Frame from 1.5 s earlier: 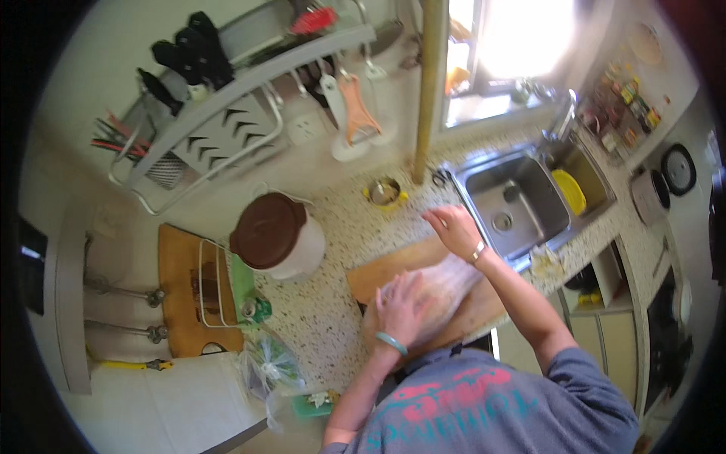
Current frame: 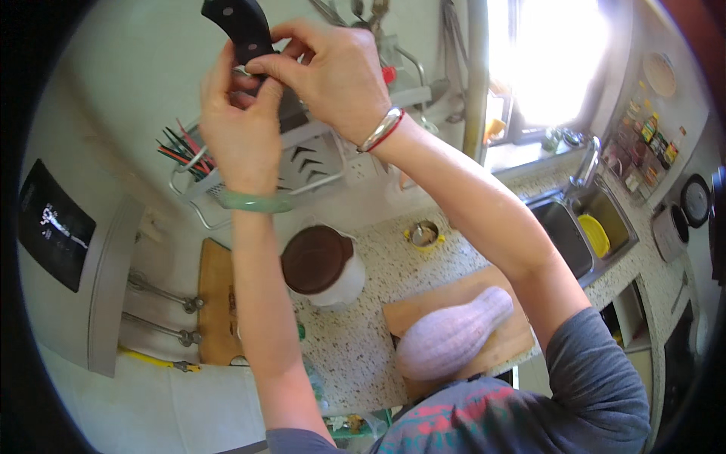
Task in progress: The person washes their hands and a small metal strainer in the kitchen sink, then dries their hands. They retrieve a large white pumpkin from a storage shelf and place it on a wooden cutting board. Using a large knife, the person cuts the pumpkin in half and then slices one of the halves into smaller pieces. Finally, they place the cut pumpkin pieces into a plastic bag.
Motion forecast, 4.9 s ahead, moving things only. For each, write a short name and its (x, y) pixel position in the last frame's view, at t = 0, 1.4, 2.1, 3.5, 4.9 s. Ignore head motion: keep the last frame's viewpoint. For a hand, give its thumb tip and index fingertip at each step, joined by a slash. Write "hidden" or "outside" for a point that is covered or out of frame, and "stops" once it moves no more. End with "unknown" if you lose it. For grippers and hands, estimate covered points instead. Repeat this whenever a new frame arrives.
black-handled cleaver: (263, 70) (492, 320) (488, 324) (475, 313) (482, 318)
left hand: (277, 77)/(243, 43) (473, 331)/(470, 327) (471, 342)/(469, 328) (470, 340)/(466, 323) (473, 358)/(474, 326)
right hand: (258, 68)/(277, 41) (509, 352)/(512, 348) (505, 358)/(516, 357) (482, 335)/(490, 334) (496, 355)/(506, 353)

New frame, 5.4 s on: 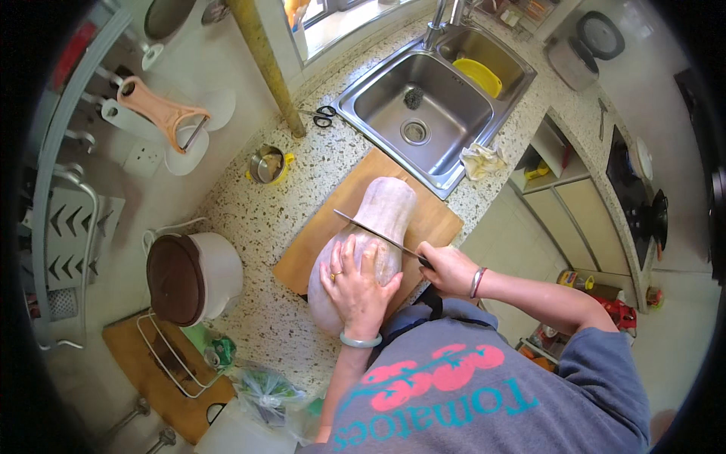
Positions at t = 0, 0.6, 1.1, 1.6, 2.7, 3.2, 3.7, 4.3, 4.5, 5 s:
black-handled cleaver: (383, 237) (384, 236) (365, 228) (370, 234) (433, 196) (422, 196) (416, 179) stops
large pale pumpkin: (361, 259) (359, 258) (355, 256) (357, 259) (352, 277) (343, 276) stops
pumpkin neck piece: hidden hidden hidden hidden (380, 210) (380, 210) (375, 209) (333, 158) (322, 151) (319, 150)
left hand: (397, 276)/(374, 245) (396, 282)/(374, 246) (393, 278)/(368, 242) (394, 278)/(368, 245) (370, 290)/(337, 251) (352, 290)/(318, 250) (345, 294)/(309, 251) (347, 301)/(311, 254) (351, 298)/(315, 251) (350, 294)/(319, 256)
right hand: (419, 266)/(425, 255) (417, 267)/(422, 271) (407, 262)/(417, 269) (402, 258)/(414, 263) (427, 240)/(442, 238) (413, 247)/(430, 241) (381, 247)/(367, 202) (332, 176)/(322, 138) (325, 171)/(313, 135) (368, 193)/(363, 169)

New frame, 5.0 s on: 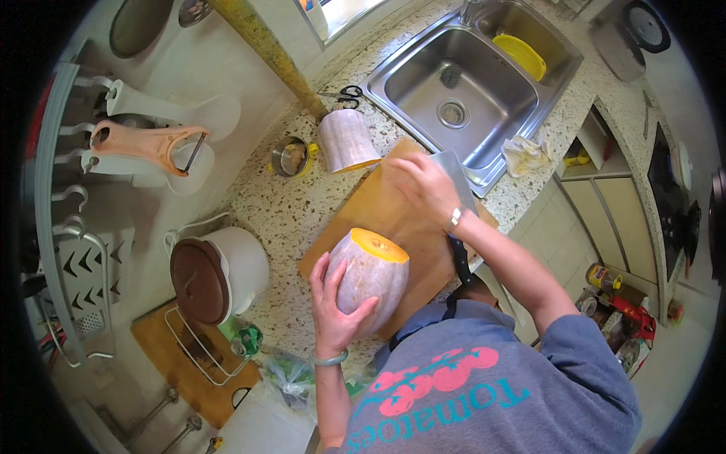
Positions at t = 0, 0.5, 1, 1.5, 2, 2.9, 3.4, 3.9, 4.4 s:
black-handled cleaver: (456, 204) (450, 205) (455, 228) (342, 277) (366, 266) (348, 241) (323, 249) (323, 247) (326, 234)
large pale pumpkin: (368, 279) (366, 279) (360, 281) (355, 291) (353, 288) stops
left hand: (376, 301)/(345, 262) (369, 287)/(347, 271) (369, 284)/(353, 278) (368, 278)/(359, 275) (379, 278)/(368, 268) (384, 276)/(376, 266) (398, 283)/(383, 270) (400, 282)/(374, 265) (400, 285)/(379, 271)
right hand: (400, 190)/(395, 165) (450, 241)/(462, 211) (476, 249)/(477, 223) (424, 281)/(436, 273) (431, 295)/(444, 289) (393, 261)/(413, 254) (364, 253)/(390, 257) (366, 256)/(387, 259) (386, 264)/(389, 249)

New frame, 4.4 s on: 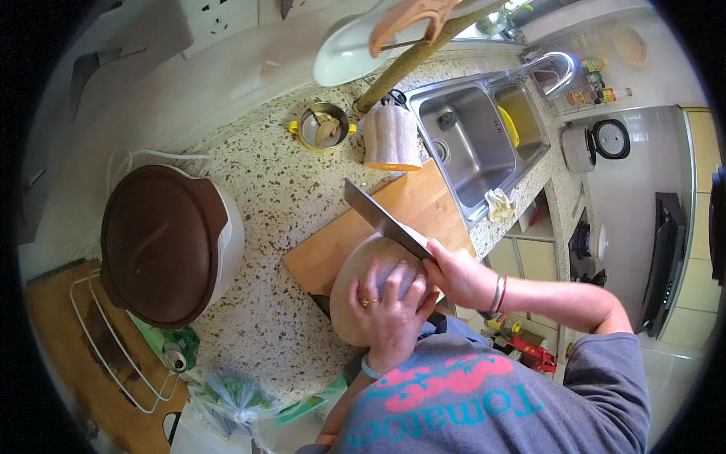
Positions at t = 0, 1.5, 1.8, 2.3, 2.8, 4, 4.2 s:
black-handled cleaver: (391, 226) (427, 256) (438, 263) (461, 286) (426, 270) (415, 269) (396, 250)
large pale pumpkin: (377, 288) (415, 275) (410, 278) (407, 281) (412, 281) (412, 281) (409, 287)
left hand: (435, 293)/(419, 276) (432, 298)/(427, 268) (422, 301)/(424, 266) (408, 288)/(405, 249) (414, 291)/(414, 255) (409, 300)/(414, 264) (411, 300)/(418, 264)
right hand: (427, 270)/(430, 257) (434, 291)/(437, 285) (436, 286)/(436, 280) (470, 318)/(472, 308) (434, 297)/(436, 291) (421, 303)/(426, 297) (407, 285)/(409, 280)

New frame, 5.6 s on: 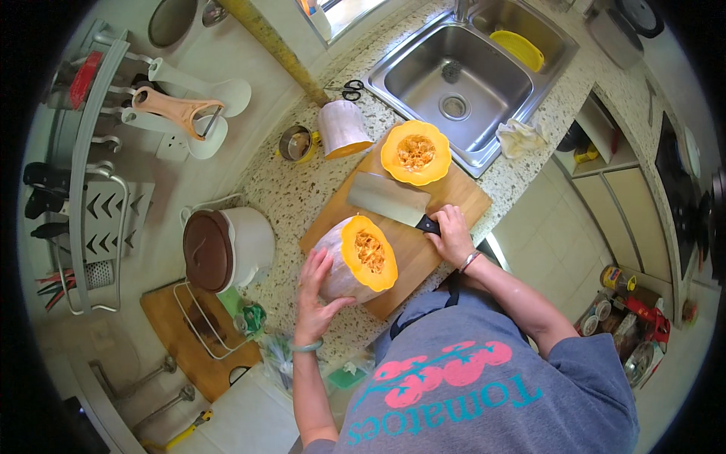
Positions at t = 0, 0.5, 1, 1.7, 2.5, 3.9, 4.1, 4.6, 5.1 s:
large pale pumpkin: (354, 260) (355, 258) (352, 259) (360, 253) (359, 264) (602, 291) (602, 291) hidden hidden
left hand: (353, 302)/(332, 258) (359, 296)/(324, 254) (364, 294)/(319, 258) (373, 283)/(330, 245) (370, 275)/(367, 265) (620, 350)/(610, 361) (629, 346)/(623, 351) (654, 328)/(649, 333) (661, 317)/(656, 320)
right hand: (429, 234)/(433, 218) (390, 233)/(381, 234) (387, 223)/(381, 228) (400, 215)/(390, 229) (486, 222)/(435, 220) (621, 383)/(627, 362) (621, 366)/(625, 356) (651, 346)/(652, 336) (669, 337)/(668, 330)

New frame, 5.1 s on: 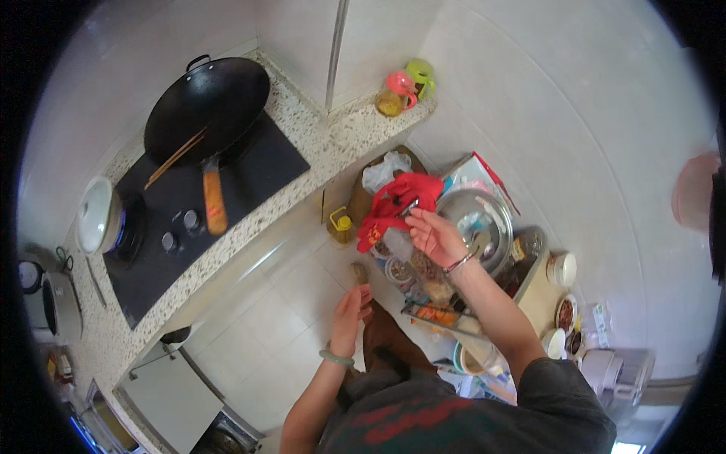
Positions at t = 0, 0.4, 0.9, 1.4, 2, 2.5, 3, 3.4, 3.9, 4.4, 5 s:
clear plastic bag: (386, 171) (385, 178) (387, 194) (392, 197) (407, 206) (406, 200) (409, 185) (405, 168) (366, 215) (296, 327) outside
left hand: (358, 292)/(367, 288) (379, 204)/(382, 204) (393, 184)/(384, 175) (396, 214)/(393, 206) (397, 206)/(392, 190) (393, 219)/(390, 213) (389, 212)/(386, 203) (400, 179)/(390, 172) (344, 202)/(354, 201) (263, 368)/(263, 358) outside
right hand: (426, 213)/(412, 211) (407, 169)/(406, 165) (398, 199)/(396, 197) (404, 191)/(405, 196) (394, 188)/(394, 184) (401, 180)/(405, 177) (416, 149)/(413, 156) (415, 154)/(413, 160) (395, 157)/(382, 162) (290, 285)/(287, 283) outside

